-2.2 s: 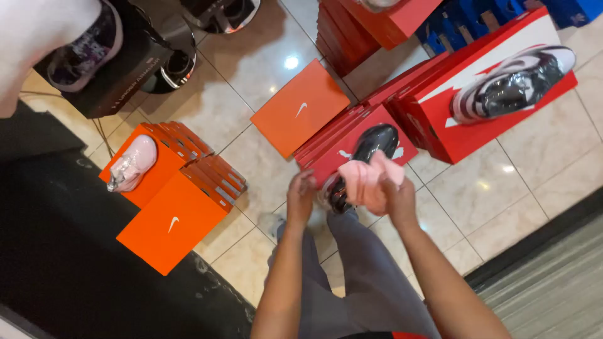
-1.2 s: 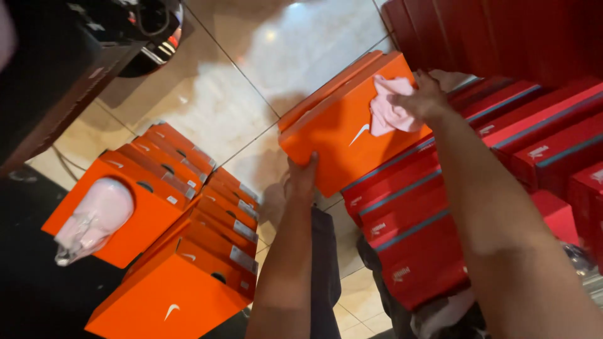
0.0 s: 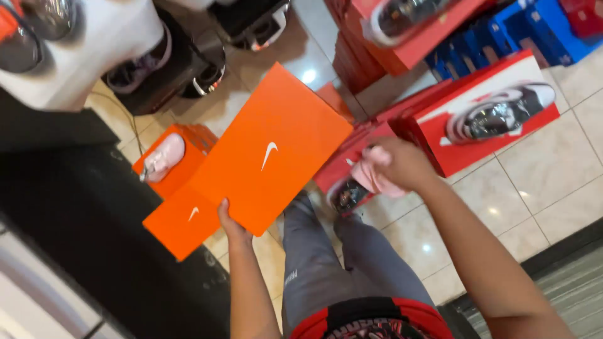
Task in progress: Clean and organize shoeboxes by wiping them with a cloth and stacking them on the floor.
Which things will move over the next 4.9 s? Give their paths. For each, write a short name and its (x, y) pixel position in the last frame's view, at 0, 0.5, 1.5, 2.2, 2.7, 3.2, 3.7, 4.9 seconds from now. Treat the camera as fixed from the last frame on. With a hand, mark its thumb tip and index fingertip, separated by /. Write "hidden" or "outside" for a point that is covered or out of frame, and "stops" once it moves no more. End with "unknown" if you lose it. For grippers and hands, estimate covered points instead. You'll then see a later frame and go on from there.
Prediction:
pink cloth: (374, 172) (381, 193) (490, 189) (358, 176) (324, 139) (327, 123) (363, 97) (335, 188)
orange Nike shoebox: (271, 151) (282, 175) (335, 190) (369, 181) (369, 173) (358, 180) (342, 179) (350, 169)
black plastic-wrapped sneaker: (354, 190) (361, 182) (477, 168) (511, 141) stops
left hand: (223, 199)/(231, 194) (243, 216)/(248, 210) (291, 221)/(284, 213) (316, 200)/(311, 194) (323, 189)/(303, 177) (310, 198)/(292, 183) (293, 197)/(278, 184) (301, 202)/(295, 195)
right hand: (376, 164)/(373, 144) (356, 206)/(346, 181) (483, 196)/(477, 158) (351, 203)/(355, 172) (319, 144)/(335, 144) (308, 134)/(324, 136) (355, 116)/(353, 99) (347, 208)/(338, 194)

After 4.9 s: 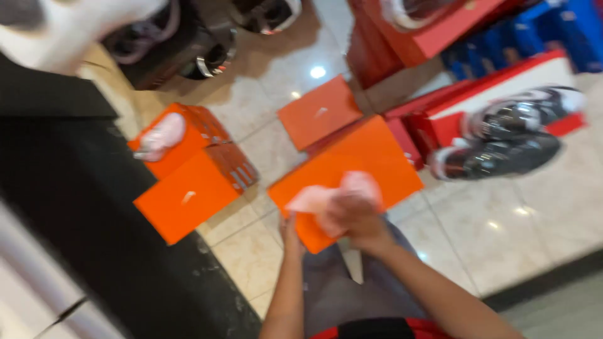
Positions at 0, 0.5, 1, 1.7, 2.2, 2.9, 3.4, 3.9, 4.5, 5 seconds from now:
pink cloth: (330, 200) (381, 127) (424, 203) (345, 265) (284, 210) (298, 227) (298, 229) (275, 232) (422, 275) (457, 239)
orange Nike shoebox: (345, 182) (342, 188) (350, 198) (364, 199) (356, 186) (352, 183) (356, 186) (370, 206) (406, 219) (401, 222)
left hand: (294, 213)/(289, 205) (291, 210)/(282, 204) (296, 217)/(289, 208) (309, 228)/(301, 216) (286, 225)/(284, 215) (304, 233)/(300, 227) (292, 224)/(293, 221) (273, 235)/(263, 228) (432, 272)/(425, 255) (459, 260)/(477, 248)
right hand: (340, 220)/(332, 206) (393, 137)/(393, 134) (415, 214)/(415, 205) (358, 260)/(352, 259) (346, 206)/(347, 175) (352, 190)/(357, 157) (342, 163)/(349, 142) (387, 245)/(389, 207) (454, 295)/(453, 282) (447, 303)/(438, 291)

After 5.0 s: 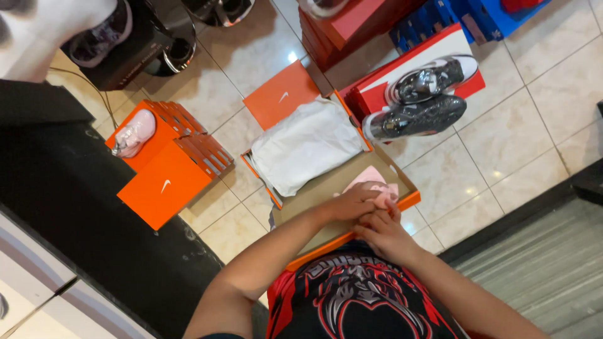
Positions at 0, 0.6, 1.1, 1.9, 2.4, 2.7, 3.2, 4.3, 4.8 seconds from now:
pink cloth: (374, 187) (343, 214) (330, 231) (218, 188) (258, 185) (264, 178) (256, 165) (116, 208) (111, 205)
orange Nike shoebox: (325, 174) (325, 182) (331, 184) (305, 146) (313, 140) (315, 135) (306, 128) (147, 168) (141, 167)
left hand: (375, 205)/(388, 194) (335, 235)/(344, 230) (330, 242)/(343, 231) (221, 189)/(226, 173) (263, 166)/(251, 154) (263, 159)/(255, 148) (261, 140)/(259, 142) (105, 184)/(108, 193) (97, 183)/(99, 193)
right hand: (359, 236)/(353, 228) (353, 242)/(350, 235) (360, 244)/(356, 234) (306, 162)/(306, 144) (299, 111)/(302, 99) (300, 108)/(294, 90) (322, 78)/(346, 65) (132, 137)/(145, 108) (127, 129)/(152, 119)

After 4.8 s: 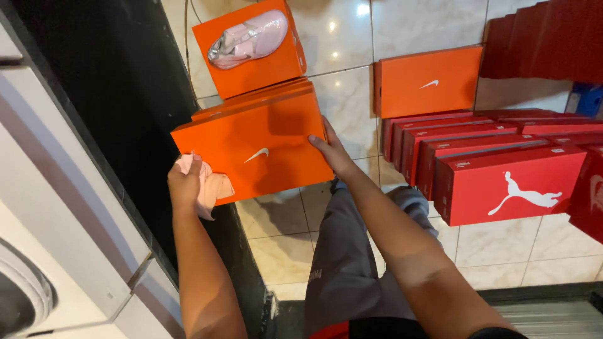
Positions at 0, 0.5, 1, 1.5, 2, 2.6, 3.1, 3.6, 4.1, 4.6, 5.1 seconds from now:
pink cloth: (205, 186) (214, 193) (465, 160) (472, 112) (455, 109) (506, 89) outside (558, 261) (502, 253) (502, 180) (564, 193)
orange Nike shoebox: (254, 148) (298, 164) stops
orange Nike shoebox: (428, 83) (428, 83) (428, 83) (428, 83) (424, 97) (463, 66) (534, 188) (508, 229) (499, 222) (499, 228) (495, 226)
left hand: (199, 153)/(188, 159) (211, 171)/(193, 161) (471, 159)/(460, 160) (393, 98)/(390, 95) (395, 86)/(374, 92) (426, 57)/(405, 58) (476, 187)/(439, 178) (460, 223)/(430, 206) (448, 223)/(427, 200) (450, 227)/(427, 199) (441, 226)/(422, 197)
right hand: (301, 131)/(317, 111) (340, 154)/(352, 128) (461, 172)/(466, 158) (495, 78)/(481, 98) (449, 95)/(449, 96) (501, 64)/(499, 69) outside (584, 234)/(595, 216) (484, 261)/(502, 244) (472, 184)/(478, 174) (554, 204)/(547, 194)

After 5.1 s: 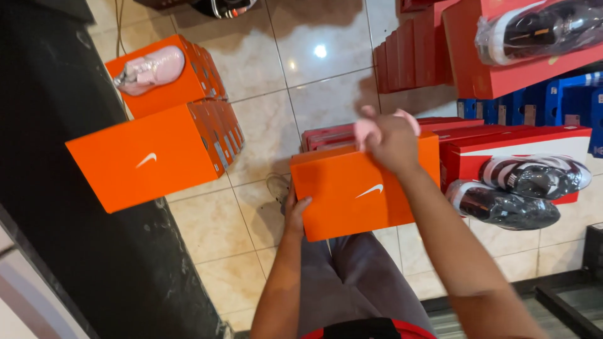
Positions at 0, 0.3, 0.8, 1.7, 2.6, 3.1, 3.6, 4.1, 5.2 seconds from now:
pink cloth: (377, 129) (334, 144) (399, 141) (347, 207) (429, 149) (421, 163) (410, 153) (405, 159) (375, 204)
orange Nike shoebox: (366, 187) (368, 190) (355, 201) (357, 196) (361, 191) (358, 189) (338, 179) (325, 177) (362, 186)
left hand: (311, 197)/(295, 176) (314, 194)/(296, 172) (302, 209)/(286, 189) (299, 206)/(290, 192) (302, 199)/(290, 184) (299, 198)/(286, 182) (270, 195)/(262, 184) (257, 192)/(253, 187) (302, 204)/(291, 188)
right hand: (368, 140)/(369, 136) (313, 145)/(316, 145) (367, 149)/(371, 143) (328, 228)/(318, 211) (399, 162)/(409, 136) (399, 167)/(414, 144) (418, 149)/(416, 131) (413, 147)/(406, 131) (382, 211)/(385, 187)

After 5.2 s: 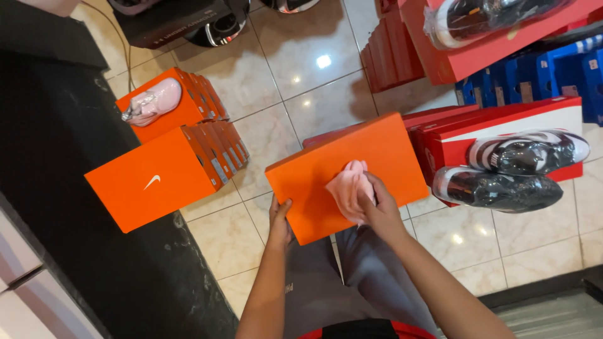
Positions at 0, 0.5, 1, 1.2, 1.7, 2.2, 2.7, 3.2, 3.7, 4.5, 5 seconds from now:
pink cloth: (351, 191) (333, 196) (279, 184) (278, 206) (276, 199) (282, 215) (332, 276) (389, 320) (445, 312) (356, 265) (384, 312)
orange Nike shoebox: (347, 179) (356, 196) (353, 194) (350, 193) (349, 197) (354, 192) (388, 243) (394, 254) (403, 246) (401, 243) (401, 247)
left hand: (291, 201)/(280, 187) (323, 211)/(300, 192) (281, 186)/(284, 180) (282, 207)/(277, 202) (278, 197)/(279, 189) (284, 214)/(286, 207) (319, 275)/(323, 267) (382, 332)/(386, 319) (433, 318)/(444, 300) (358, 271)/(361, 259) (382, 316)/(382, 300)
right hand: (357, 197)/(359, 174) (340, 205)/(342, 178) (365, 172)/(369, 149) (364, 171)/(369, 148) (362, 172)/(369, 149) (364, 173)/(364, 142) (430, 296)/(447, 277) (436, 311)/(451, 302) (440, 309)/(454, 297) (444, 301)/(456, 291) (445, 302)/(459, 294)

